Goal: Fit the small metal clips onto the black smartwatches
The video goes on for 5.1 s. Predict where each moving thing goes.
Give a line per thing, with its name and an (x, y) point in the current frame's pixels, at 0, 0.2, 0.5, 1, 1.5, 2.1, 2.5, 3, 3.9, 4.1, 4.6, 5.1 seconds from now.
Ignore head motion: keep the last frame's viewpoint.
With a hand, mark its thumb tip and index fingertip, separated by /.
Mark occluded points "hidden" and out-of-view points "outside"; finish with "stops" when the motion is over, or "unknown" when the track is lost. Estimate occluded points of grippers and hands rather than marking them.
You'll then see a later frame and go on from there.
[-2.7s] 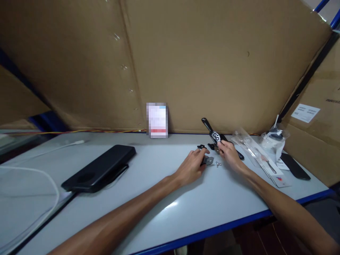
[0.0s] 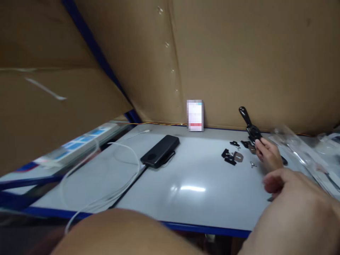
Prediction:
black smartwatch: (254, 134) (255, 135) (256, 136) (249, 139) (245, 144) (245, 146) (253, 140) stops
square metal frame clip: hidden hidden (237, 133) (240, 143) (242, 147) (243, 148) hidden hidden hidden hidden hidden hidden

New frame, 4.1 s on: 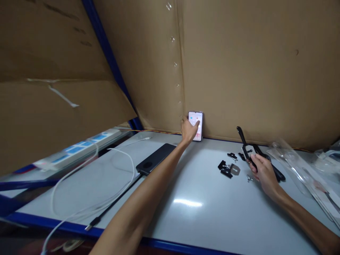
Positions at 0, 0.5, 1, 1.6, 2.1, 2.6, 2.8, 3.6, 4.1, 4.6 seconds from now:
left hand: (198, 121)/(190, 117) (198, 121)/(190, 117) (199, 122)/(190, 117) (199, 121)/(190, 117) (196, 122)/(190, 117) (196, 121)/(190, 117) (196, 121)/(191, 117) (195, 126)/(192, 123) (197, 128)/(192, 125) (198, 128)/(189, 126)

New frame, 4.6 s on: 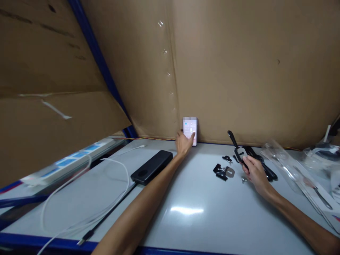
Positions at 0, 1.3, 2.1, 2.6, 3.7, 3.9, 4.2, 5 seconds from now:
black smartwatch: (241, 154) (242, 153) (238, 157) (233, 162) (227, 165) (227, 166) (227, 166) (232, 160)
black watch back plate: hidden (217, 168) (218, 167) (232, 161) (228, 165) (228, 166) (228, 166) (231, 160)
left hand: (193, 133)/(184, 131) (218, 170)/(223, 168) (221, 166)/(220, 167) (234, 162)/(226, 164) (234, 161)/(232, 164) (233, 160)/(233, 164) (233, 160)/(233, 165) (229, 156)/(227, 164)
right hand: (241, 155)/(246, 165) (243, 154)/(248, 165) (241, 156)/(247, 167) (235, 162)/(239, 174) (228, 167)/(235, 178) (227, 167)/(234, 179) (227, 167)/(234, 179) (233, 162)/(237, 174)

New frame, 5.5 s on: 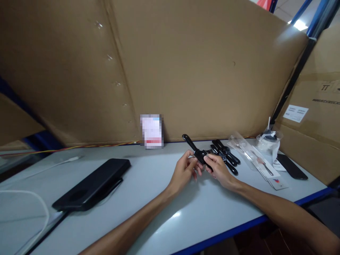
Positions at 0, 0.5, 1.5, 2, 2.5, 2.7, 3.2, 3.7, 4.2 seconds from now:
black smartwatch: (201, 156) (206, 150) (206, 152) (204, 153) (196, 164) stops
black watch back plate: (201, 156) (206, 150) (206, 152) (204, 153) hidden hidden hidden hidden hidden
small black metal clip: hidden (187, 166) (189, 167) (192, 158) (195, 160) (196, 160) (199, 162) stops
left hand: (202, 157)/(197, 160) (188, 149)/(186, 149) (185, 170)/(187, 172) (193, 163)/(195, 165) (196, 159)/(197, 162) (196, 159)/(196, 162) (197, 161)/(201, 163) (196, 161)/(201, 164) (197, 162)/(201, 157)
right hand: (202, 156)/(207, 167) (207, 150)/(212, 159) (206, 151)/(214, 160) (205, 153)/(212, 162) (198, 164)/(203, 173) stops

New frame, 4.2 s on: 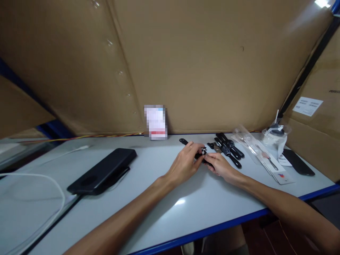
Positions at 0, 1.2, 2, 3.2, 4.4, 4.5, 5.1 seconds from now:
left hand: (201, 154)/(205, 149) (204, 153)/(202, 150) (205, 153)/(198, 155) (203, 153)/(200, 154) (204, 153)/(200, 154) (201, 154)/(202, 154) (200, 154)/(203, 153)

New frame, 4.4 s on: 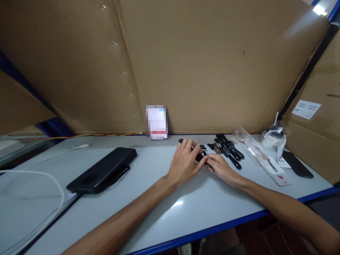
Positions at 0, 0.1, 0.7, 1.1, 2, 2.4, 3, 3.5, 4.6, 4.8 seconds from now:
left hand: (205, 154)/(201, 155) (201, 154)/(203, 155) (201, 155)/(204, 154) (204, 154)/(201, 152) (203, 154)/(200, 153) (192, 155)/(205, 153) (198, 155)/(205, 154) (203, 153)/(199, 155) (203, 154)/(200, 156) (200, 154)/(204, 155)

